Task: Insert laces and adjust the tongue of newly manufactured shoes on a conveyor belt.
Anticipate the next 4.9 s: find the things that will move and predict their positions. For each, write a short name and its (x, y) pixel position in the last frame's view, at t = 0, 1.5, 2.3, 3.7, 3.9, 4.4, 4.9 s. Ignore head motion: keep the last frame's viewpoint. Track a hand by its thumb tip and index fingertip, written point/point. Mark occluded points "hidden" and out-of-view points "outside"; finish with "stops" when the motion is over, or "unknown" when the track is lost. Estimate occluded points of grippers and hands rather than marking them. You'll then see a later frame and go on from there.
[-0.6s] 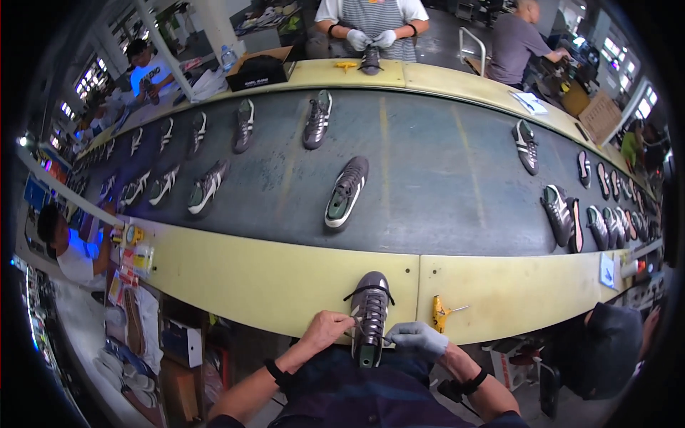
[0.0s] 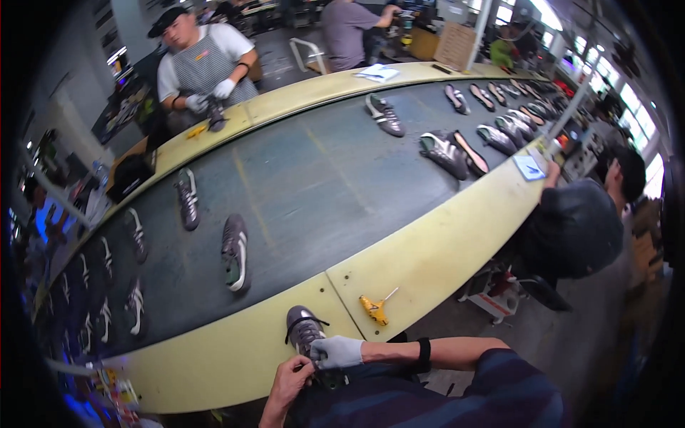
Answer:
gray sneaker with white stripes: (310, 340) (181, 289) stops
gray sneaker with white stripes: (234, 253) (234, 253) (296, 309) (345, 347) (345, 349) (334, 344) (331, 342)
left hand: (313, 365)/(311, 370) (183, 321)/(171, 311) (301, 347)/(291, 335) (322, 337)/(325, 319) (325, 347)/(326, 329) (344, 376)/(342, 355) (354, 363)/(349, 353)
right hand: (315, 367)/(316, 359) (251, 300)/(260, 291) (331, 322)/(313, 310) (357, 386)/(362, 342) (370, 374)/(363, 343) (365, 363)/(373, 368) (361, 349)/(362, 338)

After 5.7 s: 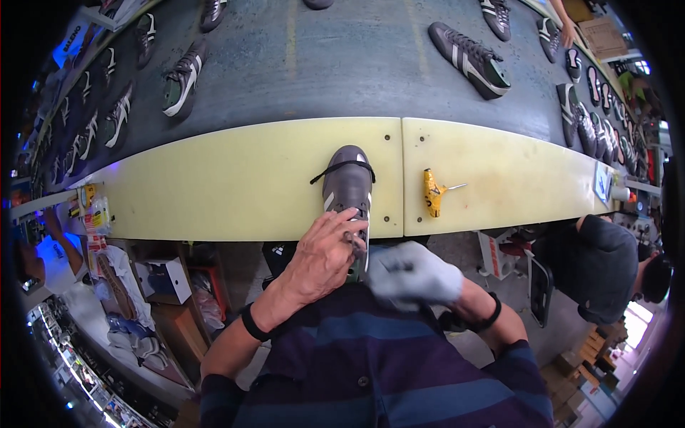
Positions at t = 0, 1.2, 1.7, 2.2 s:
yellow T-handle tool: (432, 192) (390, 221) (384, 241) (397, 224)
left hand: (350, 250)/(359, 241) (365, 296)/(346, 299) (365, 290)/(350, 296) (369, 291)/(350, 298)
right hand: (378, 290)/(387, 294) (379, 242)/(380, 233) (382, 239)/(378, 233) (387, 245)/(389, 237)

